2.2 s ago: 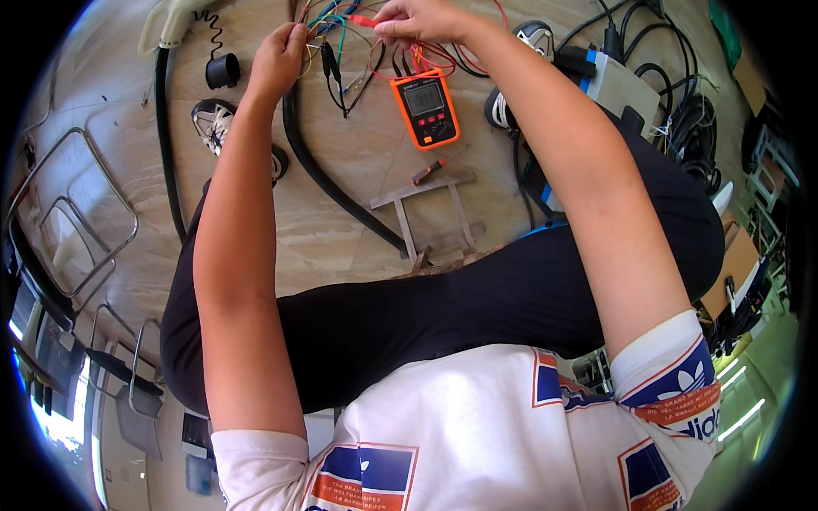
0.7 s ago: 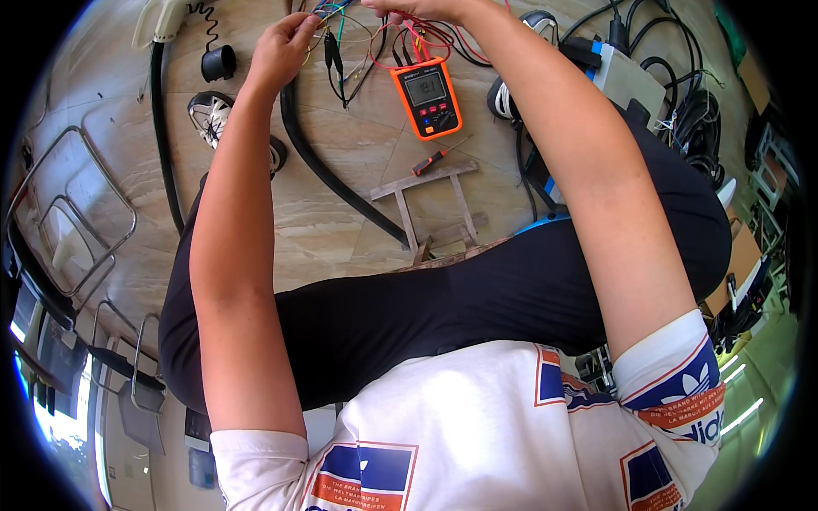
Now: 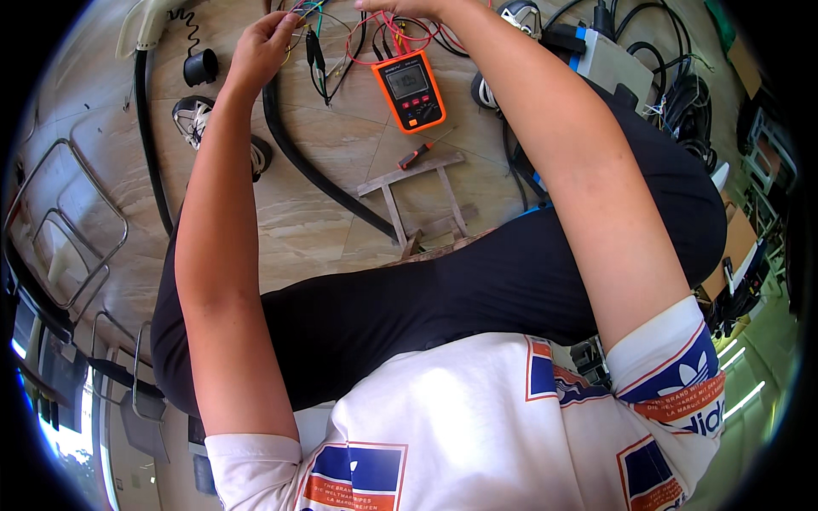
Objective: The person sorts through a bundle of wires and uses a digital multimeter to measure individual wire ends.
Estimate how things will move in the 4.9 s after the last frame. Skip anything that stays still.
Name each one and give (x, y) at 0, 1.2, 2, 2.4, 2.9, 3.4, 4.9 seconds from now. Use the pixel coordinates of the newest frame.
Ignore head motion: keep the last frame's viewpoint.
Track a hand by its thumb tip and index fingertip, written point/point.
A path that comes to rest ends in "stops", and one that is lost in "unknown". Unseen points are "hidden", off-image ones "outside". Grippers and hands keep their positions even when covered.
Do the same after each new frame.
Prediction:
red alligator clip test lead: hidden (357, 2) (355, 3) (352, 3) outside outside outside
right hand: (354, 7)/outside (360, 10)/(357, 3) (360, 11)/(359, 10) (360, 13)/(362, 13) (429, 5)/outside (414, 130)/(444, 110) (391, 112)/(430, 72)

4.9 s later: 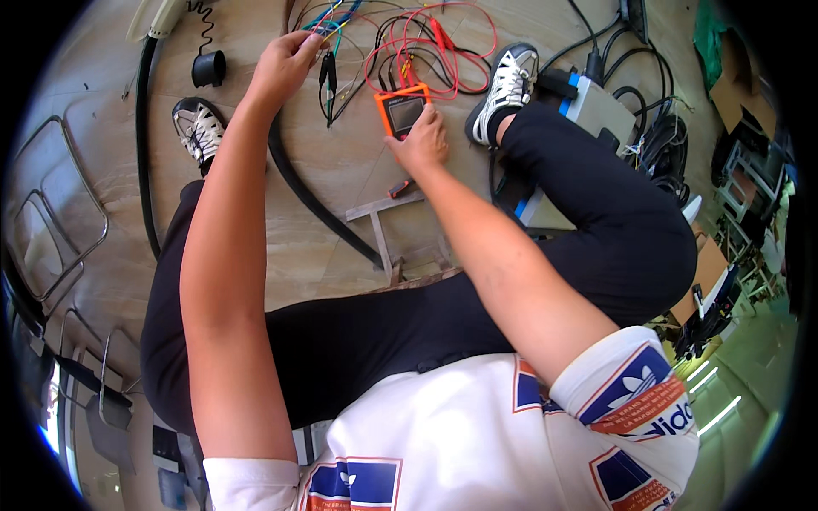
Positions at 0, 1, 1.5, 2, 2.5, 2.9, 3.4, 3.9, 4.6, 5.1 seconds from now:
orange digital multimeter: (406, 115) (610, 22) (553, 17) (550, 23) (554, 22) (554, 22) (554, 22) (549, 25) hidden hidden
black alligator clip test lead: (327, 70) (327, 70) (327, 70) (327, 70) (329, 44) (429, 12) outside hidden hidden hidden
bundle of thin colored wires: (325, 31) (310, 30) (300, 25) (292, 29) (300, 30) (284, 36) (291, 34) (295, 27) (289, 43) (284, 29)
left hand: (320, 37)/(324, 48) (300, 20)/(307, 34) (278, 16)/(291, 28) (272, 21)/(279, 35) (284, 10)/(292, 23) (261, 11)/(268, 20) (271, 22)/(276, 31) (282, 22)/(287, 36) (261, 36)/(273, 43) outside/(276, 9)
right hand: (389, 140)/(431, 105) (585, 17)/(644, 19) (534, 15)/(579, 6) (537, 17)/(568, 6) (318, 43)/(323, 45) (423, 20)/(426, 6) outside (561, 38)/(572, 42) (318, 52)/(315, 38) (295, 48)/(298, 39)

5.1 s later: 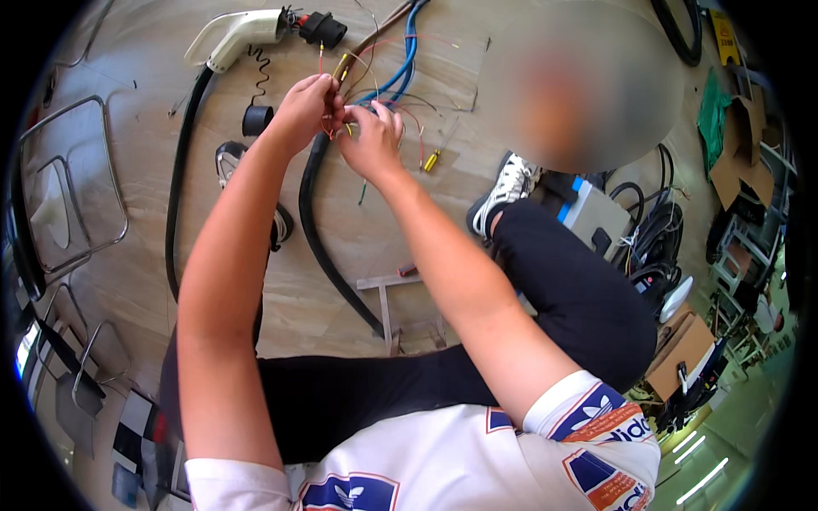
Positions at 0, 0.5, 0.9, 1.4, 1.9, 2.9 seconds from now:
bundle of thin colored wires: (340, 110) (329, 87) (328, 82) (358, 67) (361, 84) (358, 64)
left hand: (331, 77)/(337, 90) (315, 43)/(326, 51) (298, 32)/(312, 36) (311, 23)/(319, 28) (344, 123)/(345, 112) (348, 75)/(351, 82)
right hand: (347, 130)/(350, 121) (329, 114)/(331, 104) (332, 100)/(333, 101) (353, 68)/(349, 67) (360, 62)/(352, 59) (355, 47)/(343, 46)

